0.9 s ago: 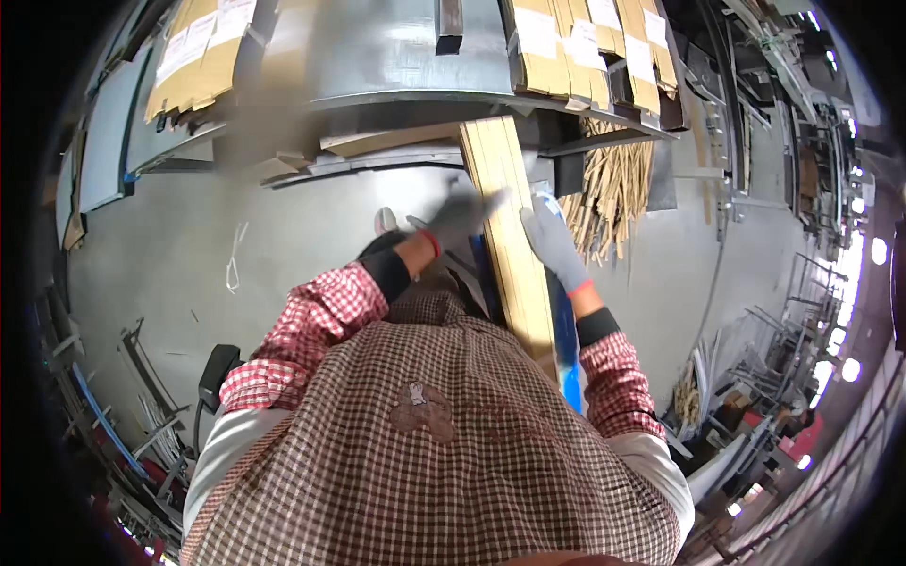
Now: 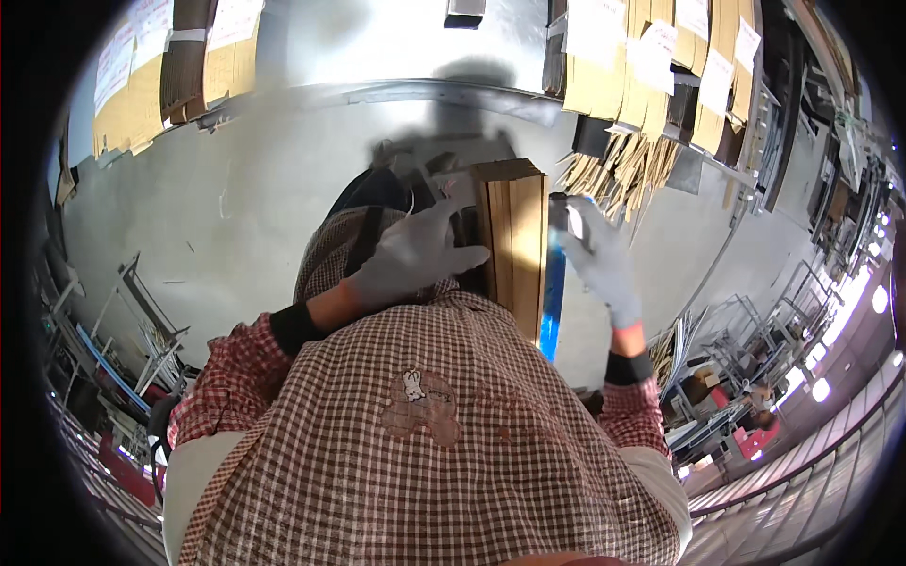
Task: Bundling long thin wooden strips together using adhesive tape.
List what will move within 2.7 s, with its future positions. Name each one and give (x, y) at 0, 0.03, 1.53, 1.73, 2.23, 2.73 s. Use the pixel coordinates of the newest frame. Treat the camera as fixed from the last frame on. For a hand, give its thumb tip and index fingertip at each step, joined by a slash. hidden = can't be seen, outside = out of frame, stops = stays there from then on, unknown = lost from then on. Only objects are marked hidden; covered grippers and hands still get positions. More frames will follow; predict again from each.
bundle of long wooden strips: (515, 252) (515, 252) (515, 252) (515, 252) (515, 252) (452, 335)
roll of white adhesive tape: (571, 221) (578, 228) (594, 215) (587, 213) (627, 206) hidden
left hand: (483, 262)/(458, 204) (487, 263)/(462, 198) (558, 215)/(568, 193) (551, 215)/(560, 199) (574, 246)/(570, 235) (435, 373)/(464, 369)
right hand: (555, 237)/(564, 207) (567, 242)/(574, 208) (505, 240)/(527, 203) (579, 241)/(585, 214) (618, 196)/(616, 194) (502, 423)/(512, 406)

